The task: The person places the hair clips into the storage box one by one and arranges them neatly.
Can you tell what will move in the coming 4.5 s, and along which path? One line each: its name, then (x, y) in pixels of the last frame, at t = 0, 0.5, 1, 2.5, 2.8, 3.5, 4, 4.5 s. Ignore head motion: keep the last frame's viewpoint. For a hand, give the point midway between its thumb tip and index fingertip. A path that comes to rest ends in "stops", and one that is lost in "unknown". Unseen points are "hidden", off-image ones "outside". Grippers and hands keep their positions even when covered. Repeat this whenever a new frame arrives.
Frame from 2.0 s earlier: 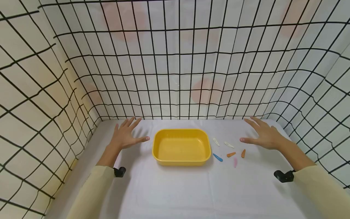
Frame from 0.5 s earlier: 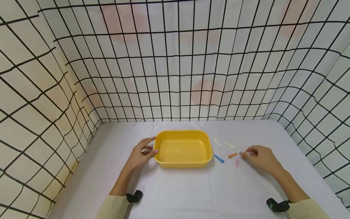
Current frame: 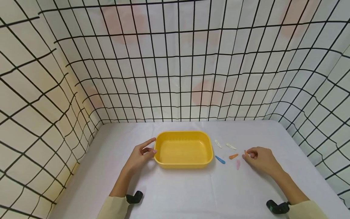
orange hair clip: (246, 153) (247, 151) (246, 146) (192, 144) (184, 145) (166, 152) (164, 154) (163, 155)
right hand: (247, 155) (250, 154) (248, 147) (194, 139) (186, 140) (169, 149) stops

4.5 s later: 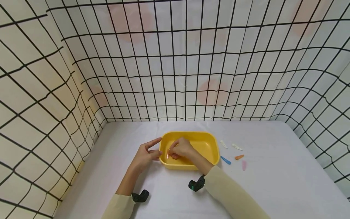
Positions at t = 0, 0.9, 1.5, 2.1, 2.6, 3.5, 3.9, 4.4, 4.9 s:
orange hair clip: (239, 157) (239, 157) (239, 157) (239, 157) (239, 157) (239, 157) (238, 156) (238, 152) (235, 145)
right hand: (172, 151) (188, 146) (207, 141) (232, 144) (244, 153) (239, 158) (240, 157) (241, 154) (237, 144)

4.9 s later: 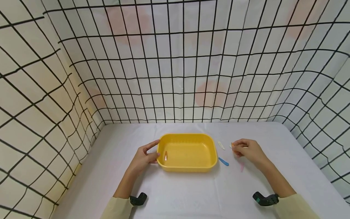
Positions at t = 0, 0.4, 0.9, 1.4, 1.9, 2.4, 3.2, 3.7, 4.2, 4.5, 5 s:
orange hair clip: (232, 146) (224, 142) (216, 141) (203, 142) (189, 145) (180, 147) (171, 154) stops
right hand: (235, 145) (227, 140) (218, 137) (205, 138) (192, 140) (182, 143) (173, 151) (173, 154) (173, 154) (176, 151) (185, 147)

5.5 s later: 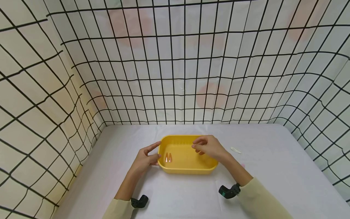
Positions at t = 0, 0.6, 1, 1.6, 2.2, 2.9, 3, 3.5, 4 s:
blue hair clip: (225, 164) (225, 164) (225, 164) (225, 164) (225, 162) (224, 158) (224, 158) (226, 153) (221, 148)
right hand: (195, 145) (215, 142) (223, 149) (226, 161) (225, 164) (226, 158) (226, 158) (227, 152) (224, 144)

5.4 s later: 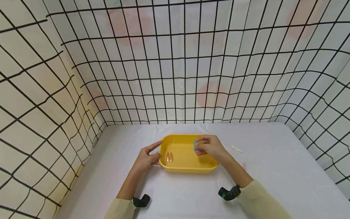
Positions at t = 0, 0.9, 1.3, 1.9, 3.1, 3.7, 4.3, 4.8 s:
blue hair clip: (195, 147) (180, 152) (177, 155) stops
right hand: (197, 144) (182, 150) (179, 153) (179, 156) (196, 145) (219, 141) (236, 149) (238, 146)

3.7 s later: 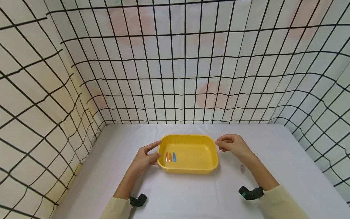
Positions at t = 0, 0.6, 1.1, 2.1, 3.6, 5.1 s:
white hair clip: (235, 150) (235, 150) (235, 150) (236, 150) (229, 143) (188, 148)
right hand: (218, 142) (235, 151) (237, 147) (238, 148) (232, 140) (191, 146)

